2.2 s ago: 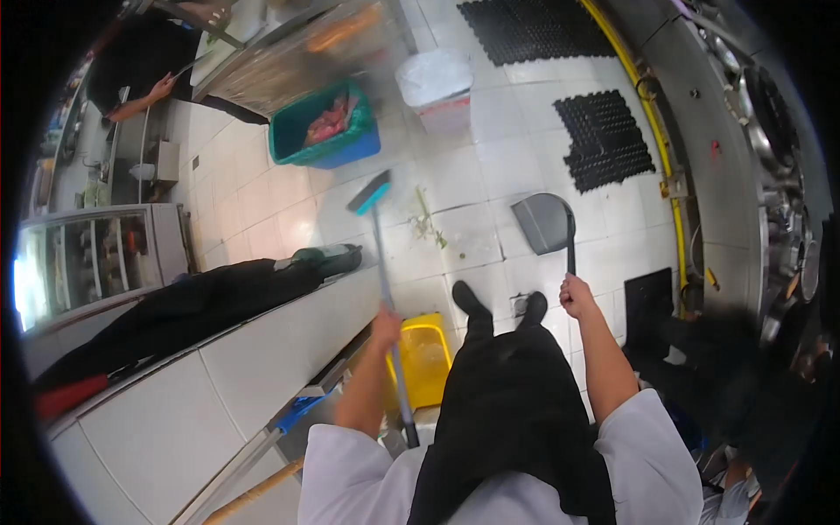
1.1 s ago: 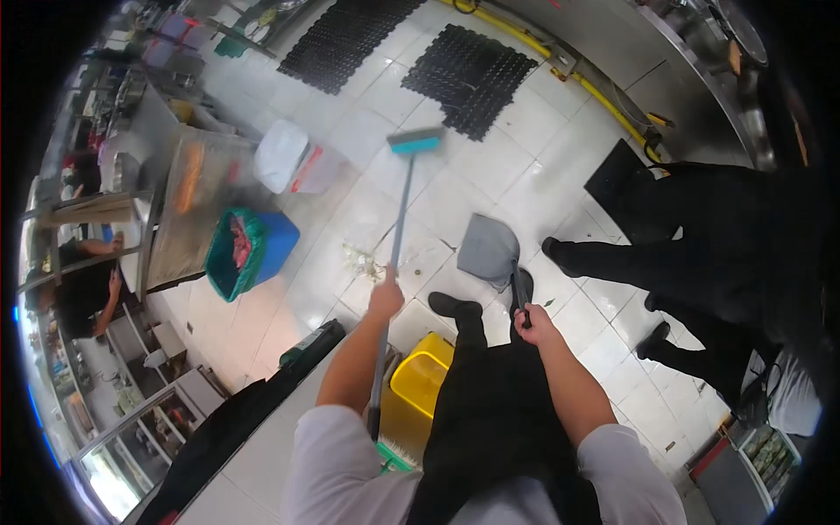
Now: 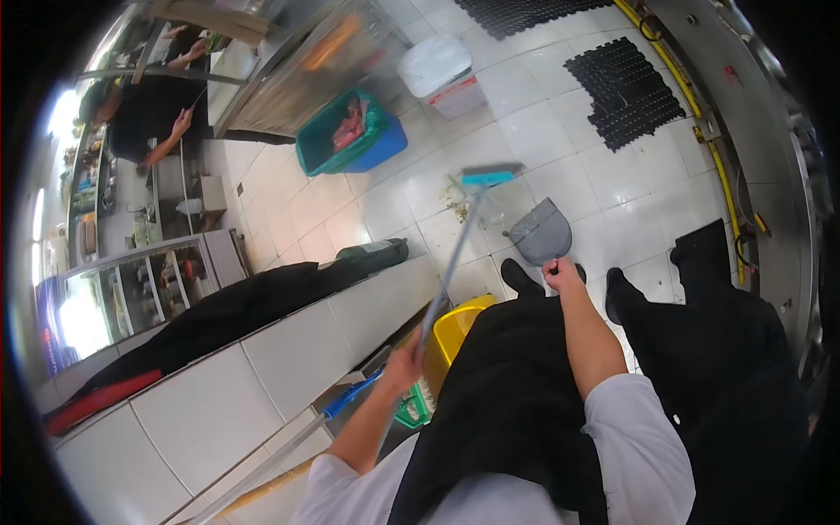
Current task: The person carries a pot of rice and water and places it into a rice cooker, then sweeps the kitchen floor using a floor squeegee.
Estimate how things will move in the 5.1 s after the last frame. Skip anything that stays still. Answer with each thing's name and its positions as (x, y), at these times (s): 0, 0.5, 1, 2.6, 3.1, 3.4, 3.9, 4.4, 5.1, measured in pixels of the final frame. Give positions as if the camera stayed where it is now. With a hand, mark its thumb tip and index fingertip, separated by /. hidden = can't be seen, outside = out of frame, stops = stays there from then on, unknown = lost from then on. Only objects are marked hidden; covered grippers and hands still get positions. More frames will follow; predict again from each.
teal broom with grey handle: (487, 179) (450, 181) (491, 199) (484, 226) (463, 246) (444, 268) (493, 235) (431, 219) (443, 252)
grey long-handled dustpan: (541, 232) (524, 220) (517, 223) (509, 223) (508, 225) (512, 225) (514, 220) (526, 231) (521, 240)
left hand: (423, 348)/(418, 326) (432, 309)/(425, 293) (439, 376)/(436, 352) (539, 383)/(520, 370) (522, 380)/(508, 370) (512, 364)/(498, 356) (549, 392)/(535, 381) (515, 348)/(494, 339) (537, 395)/(516, 384)
right hand: (552, 257)/(554, 253) (533, 248)/(536, 245) (534, 243)/(535, 242) (519, 250)/(519, 249) (523, 244)/(525, 244) (532, 260)/(538, 257) (536, 261)/(536, 261) (553, 261)/(556, 260) (553, 243)/(553, 244)

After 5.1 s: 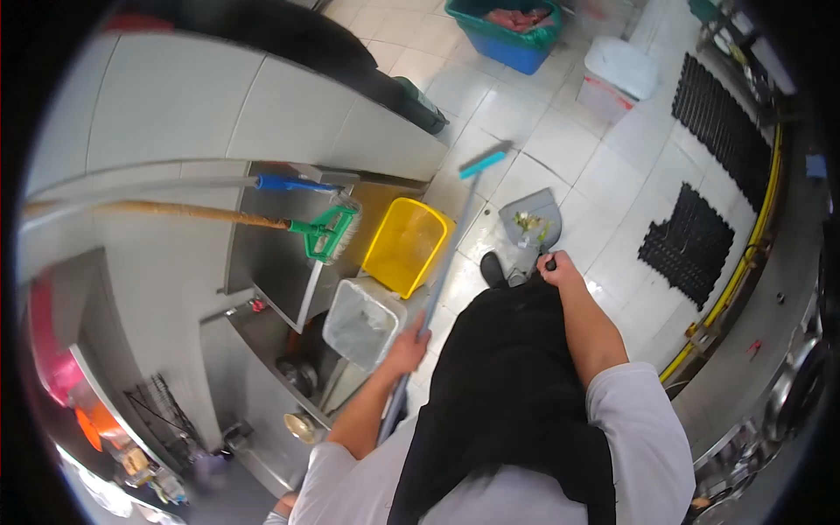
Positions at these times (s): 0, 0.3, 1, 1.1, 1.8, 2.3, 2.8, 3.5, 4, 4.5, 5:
teal broom with grey handle: (483, 163) (452, 163) (455, 176) (465, 179) (508, 204) (451, 320) (478, 372) (478, 386) (473, 382) (469, 376) (472, 372)
grey long-handled dustpan: (532, 220) (536, 219) (526, 203) (523, 204) (528, 208) (508, 251) (436, 375) (307, 432) (347, 358) (346, 355) (329, 389)
left hand: (427, 329)/(421, 305) (458, 297)/(445, 282) (534, 287)/(515, 284) (544, 299)/(526, 295) (579, 354)/(558, 342) (569, 394)/(551, 393) (579, 408)/(566, 408) (589, 406)/(574, 406) (593, 390)/(580, 395) (586, 385)/(573, 395) (588, 403)/(572, 405)
right hand: (547, 249)/(548, 250) (552, 243)/(555, 242) (546, 228)/(546, 228) (547, 230)/(549, 230) (543, 234)/(544, 233) (561, 243)/(567, 241) (496, 363)/(503, 367) (377, 407)/(385, 410) (449, 348)/(445, 335) (444, 314)/(427, 302) (455, 328)/(445, 313)

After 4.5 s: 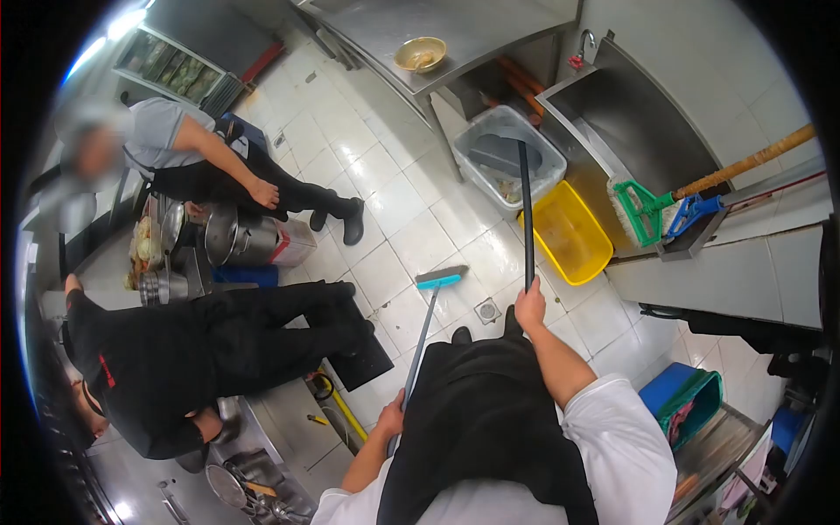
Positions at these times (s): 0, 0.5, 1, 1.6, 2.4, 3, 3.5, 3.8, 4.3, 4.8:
teal broom with grey handle: (440, 280) (445, 286) (494, 263) (545, 284) (556, 306) (512, 270) (495, 229) (485, 205) (552, 268) (601, 312)
grey long-handled dustpan: (505, 155) (499, 150) (573, 312) (581, 353) (566, 332) (540, 299) (550, 282) (545, 279) (562, 296) (612, 333)
left hand: (414, 405)/(400, 384) (393, 402)/(389, 381) (396, 370)/(396, 350) (464, 388)/(457, 368) (464, 443)/(462, 419) (478, 398)/(470, 375) (517, 369)/(498, 355) (518, 316)/(501, 301) (546, 423)/(531, 405) (576, 464)/(563, 448)
right hand: (521, 288)/(537, 274) (535, 339)/(545, 325) (557, 462)/(553, 458) (585, 378)/(586, 379) (575, 356)/(575, 357) (546, 320)/(549, 322) (563, 306)/(566, 308) (578, 307)/(581, 312) (575, 331)/(577, 333) (635, 354)/(639, 356)

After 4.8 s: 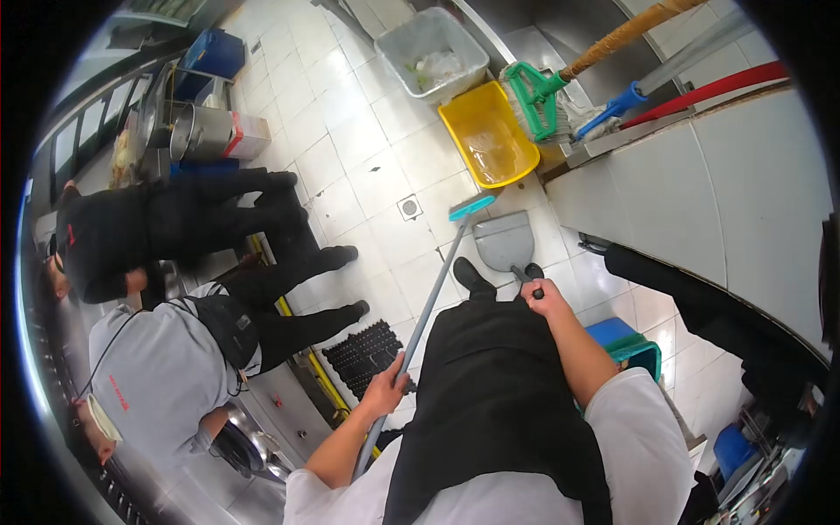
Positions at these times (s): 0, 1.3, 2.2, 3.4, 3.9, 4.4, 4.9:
teal broom with grey handle: (471, 206) (442, 196) (332, 181) (365, 158) (354, 121) (396, 133) (399, 131)
grey long-handled dustpan: (504, 241) (520, 228) (454, 222) (443, 205) (433, 182) (439, 180) (439, 180)
yellow mop bucket: (488, 134) (488, 134) (488, 134) (488, 134) (488, 134) (491, 141) (514, 190)
left hand: (407, 373)/(400, 349) (414, 358)/(404, 334) (347, 304)/(336, 286) (411, 338)/(391, 318) (340, 274)/(330, 255) (355, 266)/(347, 253) (355, 261)/(348, 250)
right hand: (531, 275)/(535, 278) (542, 263)/(544, 265) (477, 249)/(479, 250) (449, 226)/(453, 231) (433, 198)/(438, 213) (522, 185)/(526, 193) (547, 250)/(550, 248)

